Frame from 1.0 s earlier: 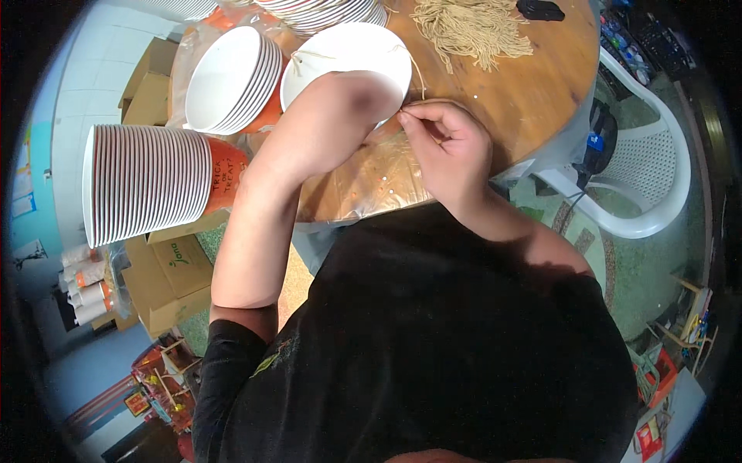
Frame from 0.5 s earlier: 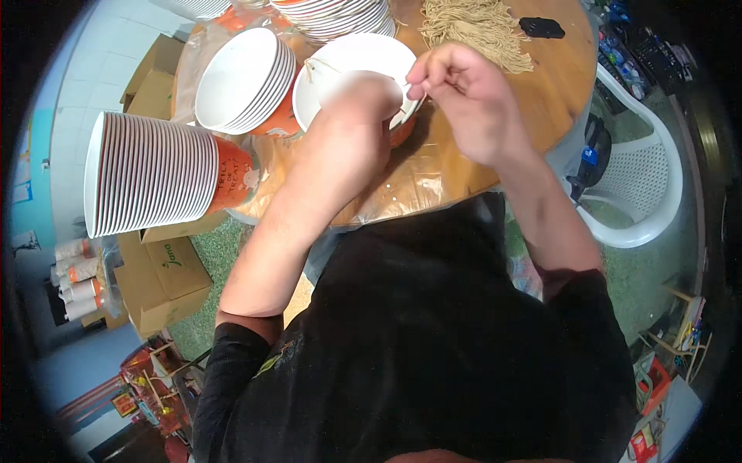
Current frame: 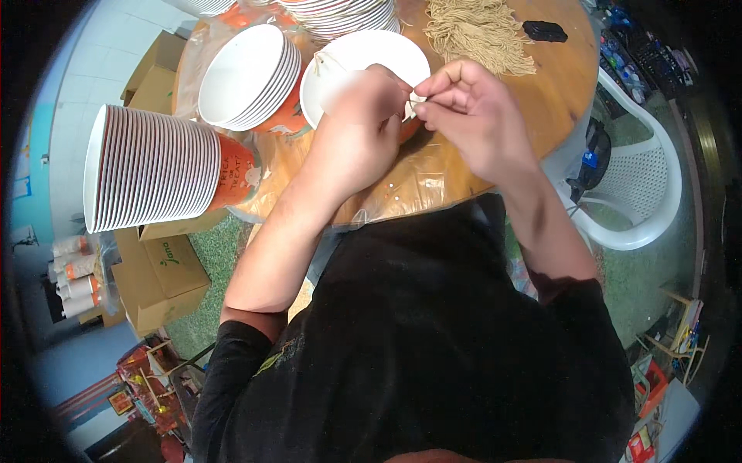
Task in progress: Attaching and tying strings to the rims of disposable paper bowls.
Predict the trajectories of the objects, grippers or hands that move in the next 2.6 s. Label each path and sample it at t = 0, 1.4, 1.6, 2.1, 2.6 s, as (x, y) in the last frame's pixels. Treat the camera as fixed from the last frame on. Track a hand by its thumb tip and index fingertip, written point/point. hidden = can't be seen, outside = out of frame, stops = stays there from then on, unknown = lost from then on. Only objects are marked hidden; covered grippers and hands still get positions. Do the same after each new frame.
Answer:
left hand: (405, 101)/(399, 99) (415, 102)/(416, 109) (418, 104)/(421, 107) (402, 93)/(402, 70) (402, 92)/(402, 67)
right hand: (420, 101)/(427, 96) (437, 117)/(442, 111) (428, 117)/(439, 108) (443, 122)/(447, 123) (432, 108)/(427, 105)

